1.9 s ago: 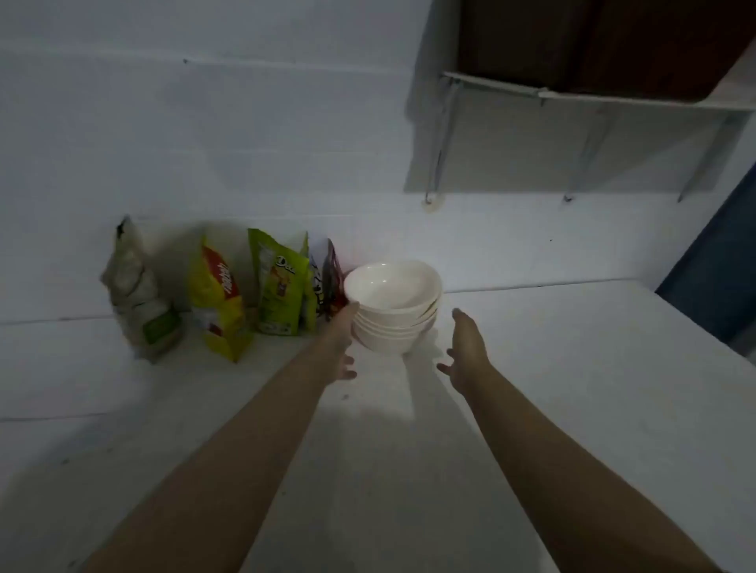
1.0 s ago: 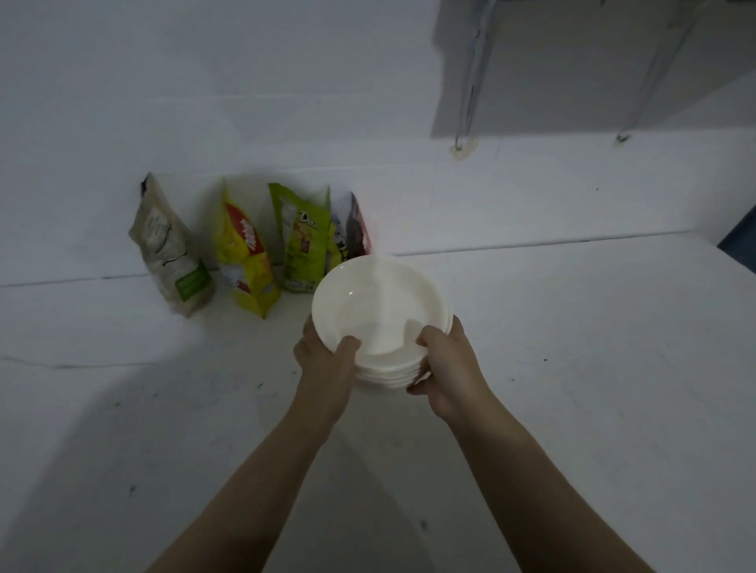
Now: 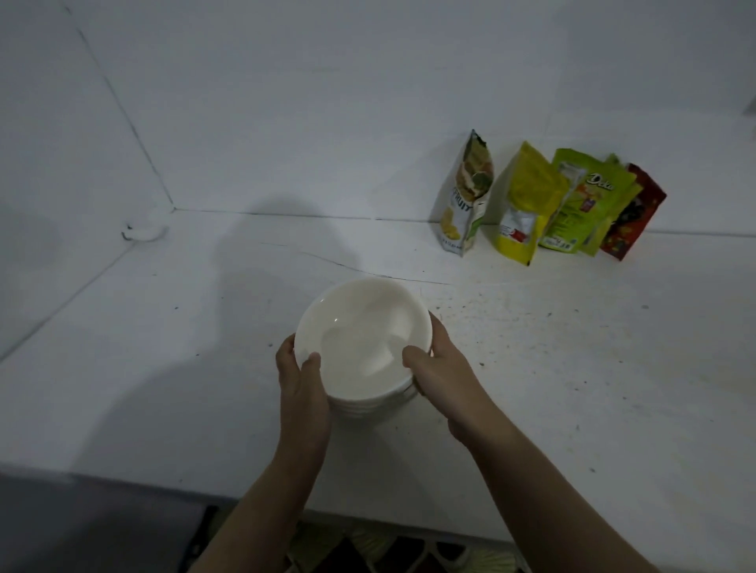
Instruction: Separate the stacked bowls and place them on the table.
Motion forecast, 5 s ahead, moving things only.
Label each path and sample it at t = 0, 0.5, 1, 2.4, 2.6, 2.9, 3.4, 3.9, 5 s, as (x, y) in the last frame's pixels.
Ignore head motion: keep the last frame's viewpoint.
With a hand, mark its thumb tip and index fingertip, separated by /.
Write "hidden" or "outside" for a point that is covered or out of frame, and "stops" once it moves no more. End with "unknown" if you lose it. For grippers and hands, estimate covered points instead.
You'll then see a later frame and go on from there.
small white bowl: (363, 340) (368, 325) (437, 281) (725, 326) outside stops
small white bowl: hidden hidden hidden (594, 342) (590, 343) (594, 347) (583, 327) (602, 275) (586, 301)
small white bowl: hidden hidden hidden hidden hidden hidden hidden (516, 328) (453, 244)
left hand: (312, 350)/(297, 329) (325, 339)/(302, 311) (375, 305)/(362, 266) (572, 340)/(547, 332) (573, 342)/(546, 331) (579, 346)/(552, 335) (558, 330)/(533, 316) (484, 326)/(465, 316) (407, 216)/(394, 216)
right hand: (404, 345)/(408, 301) (418, 311)/(409, 261) (495, 310)/(503, 256) outside outside outside (677, 323)/(680, 286) (641, 312)/(643, 290) (516, 257)/(516, 210)

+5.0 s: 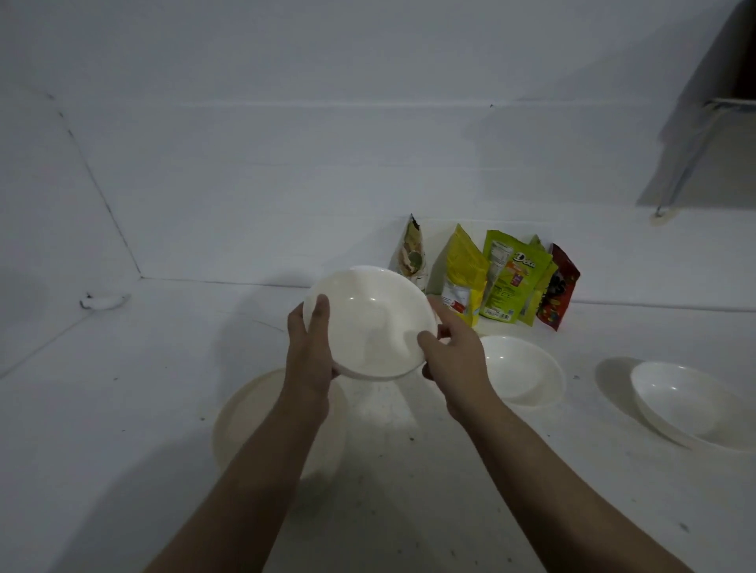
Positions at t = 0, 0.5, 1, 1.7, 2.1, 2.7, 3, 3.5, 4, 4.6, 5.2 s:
small white bowl: (370, 321) (373, 317) (366, 357) (360, 355) stops
small white bowl: hidden (256, 323) (239, 354) stops
large white bowl: (279, 428) (279, 428) (279, 428) (279, 430) (316, 430) (365, 470) (364, 484) (353, 476) (329, 467) (350, 397) (370, 397)
large white bowl: hidden hidden hidden (270, 448) (299, 447) (340, 472) (337, 481) (317, 478) (287, 473) (288, 409) (312, 407)
large white bowl: hidden hidden hidden (272, 464) (293, 461) (315, 470) (314, 479) (292, 474) (264, 465) (269, 450) (267, 450)
left hand: (318, 298)/(313, 296) (209, 314)/(208, 315) (212, 360)/(197, 368) (219, 413)/(235, 417) (250, 395)/(271, 390) (350, 406)/(357, 370) (353, 426)/(355, 378) (328, 441)/(337, 392) (288, 446)/(305, 393) (225, 433)/(255, 405) (279, 392)/(290, 364)
right hand: (423, 335)/(424, 291) (405, 341)/(412, 325) (383, 384)/(407, 368) (338, 399)/(329, 401) (377, 417)/(372, 423) (359, 368)/(332, 396) (346, 381)/(329, 406) (340, 405)/(322, 422) (305, 413)/(289, 425) (331, 389)/(303, 395) (353, 382)/(339, 369)

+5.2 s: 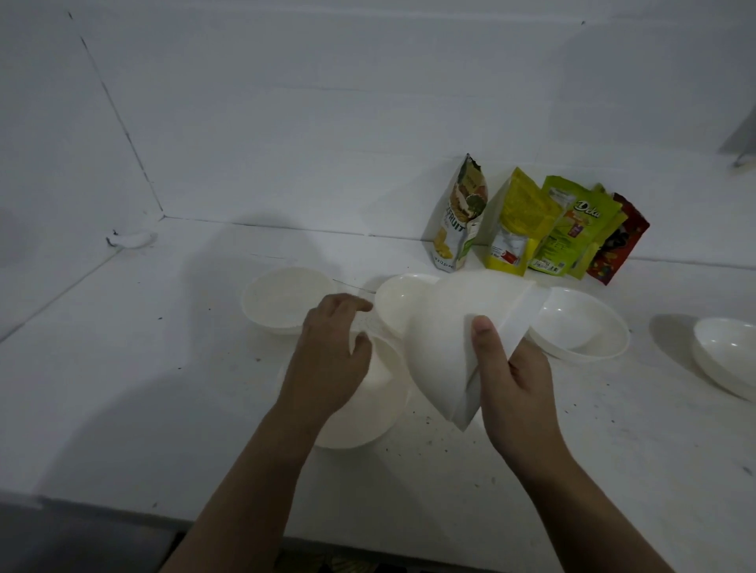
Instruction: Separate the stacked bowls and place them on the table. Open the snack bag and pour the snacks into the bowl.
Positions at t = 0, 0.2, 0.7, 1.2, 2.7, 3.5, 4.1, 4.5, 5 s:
large white bowl: (501, 337) (543, 341) (661, 371) (666, 390) (703, 415) stops
large white bowl: (463, 343) (511, 344) (650, 369) (588, 384) (525, 398) (507, 386) stops
jackfruit chips bag: (459, 215) (459, 215) (459, 215) (459, 215) (459, 215) (459, 215) (452, 216) (450, 218) (427, 142)
left hand: (360, 333)/(369, 305) (442, 331)/(458, 300) (661, 422)/(650, 320) (552, 357)/(548, 327) (467, 392)/(475, 362) (429, 223)/(440, 198) (336, 171)/(346, 160) (319, 186)/(328, 176) (313, 164)/(324, 153)
right hand: (483, 320)/(465, 306) (534, 317)/(511, 312) (672, 327)/(602, 357) (737, 342)/(685, 343) (599, 411)/(589, 405) (507, 207)/(507, 191) (470, 173)/(475, 178) (464, 173)/(461, 184) (450, 101)/(447, 123)

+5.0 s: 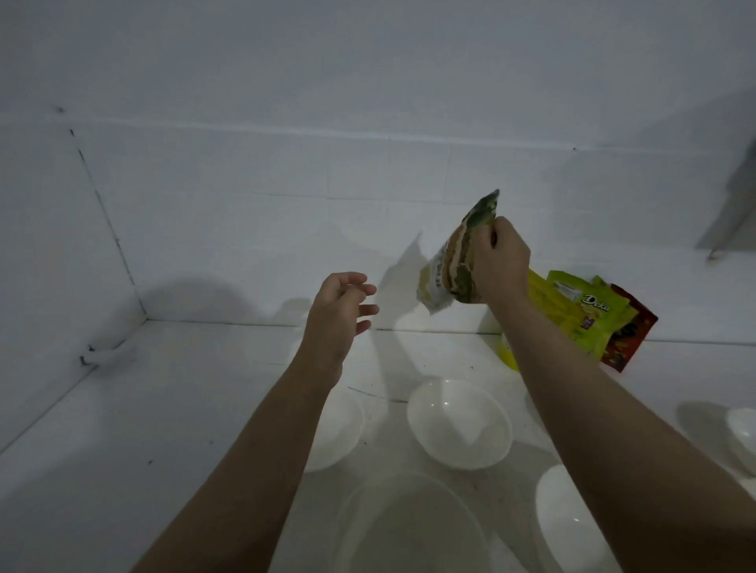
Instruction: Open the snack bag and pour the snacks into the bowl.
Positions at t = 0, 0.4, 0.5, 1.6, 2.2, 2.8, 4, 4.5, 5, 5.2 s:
jackfruit chips bag: (458, 258) (416, 303) (386, 318) (268, 519) (224, 554) (209, 554) (223, 533) (199, 509) (227, 474) (237, 434)
left hand: (357, 293)/(368, 281) (280, 358)/(302, 358) (249, 394)/(266, 397) (207, 464)/(194, 500) (189, 476)/(185, 510) (169, 480)/(116, 526) (132, 509)/(141, 475) (167, 475)/(186, 488) (160, 449)/(159, 468) (158, 414)/(185, 431)
right hand: (487, 226)/(489, 248) (457, 254)/(452, 285) (431, 271)/(429, 305) (233, 473)/(217, 486) (207, 457)/(185, 510) (168, 506)/(154, 545) (225, 497)/(211, 490) (176, 468)/(159, 490) (152, 456)/(151, 490) (189, 413)/(173, 435)

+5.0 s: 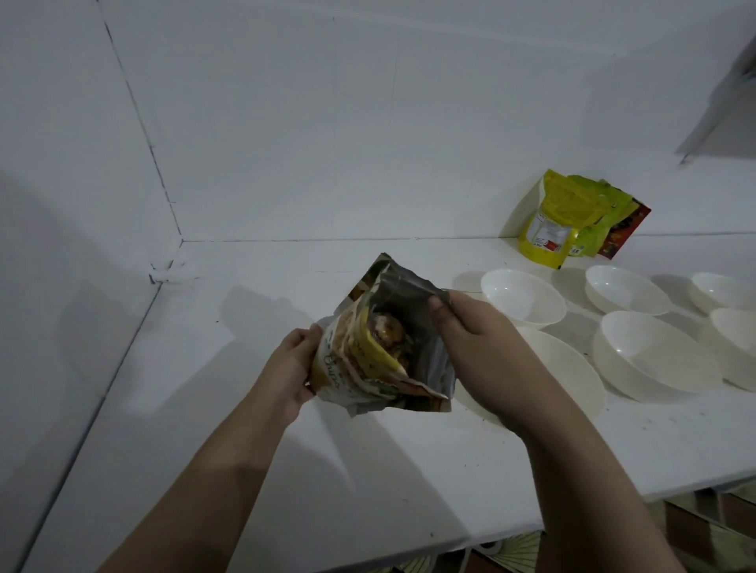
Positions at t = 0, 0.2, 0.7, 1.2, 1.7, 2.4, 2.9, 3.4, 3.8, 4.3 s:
jackfruit chips bag: (382, 343) (381, 312) (372, 266) (357, 262) (355, 262) (355, 262) (352, 263) stops
left hand: (320, 329)/(326, 344) (310, 301)/(332, 315) (324, 257)/(333, 274) (315, 243)/(293, 269) (317, 241)/(322, 257) (327, 230)/(301, 257) (325, 230)/(296, 257) (324, 233)/(293, 259) (324, 231)/(293, 255) (327, 223)/(294, 247)
right hand: (434, 292)/(420, 323) (444, 262)/(422, 284) (420, 218)/(395, 218) (418, 211)/(403, 216) (430, 225)/(416, 227) (431, 242)/(421, 247) (427, 245)/(418, 250) (424, 251)/(415, 255) stops

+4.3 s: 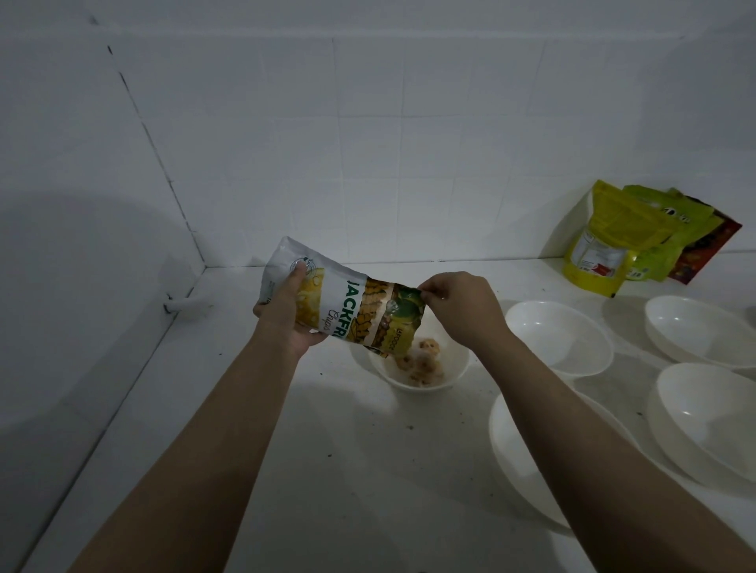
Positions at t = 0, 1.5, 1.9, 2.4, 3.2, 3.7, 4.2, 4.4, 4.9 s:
jackfruit chips bag: (343, 302) (339, 299) (339, 299) (337, 300) (363, 285) (439, 297) (495, 302) (498, 306) (512, 301)
left hand: (313, 261)/(293, 281) (308, 259)/(292, 281) (306, 259)/(291, 280) (305, 262)/(290, 281) (325, 253)/(332, 270) (407, 258)/(390, 280) (463, 276)/(440, 294) (466, 284)/(456, 293) (490, 270)/(446, 289)
right hand: (426, 289)/(416, 292) (423, 280)/(413, 283) (423, 282)/(413, 286) (421, 282)/(411, 285) (459, 255)/(441, 255) (545, 272)/(526, 267) (590, 265)/(570, 266) (587, 275)/(569, 277) (604, 285)/(583, 288)

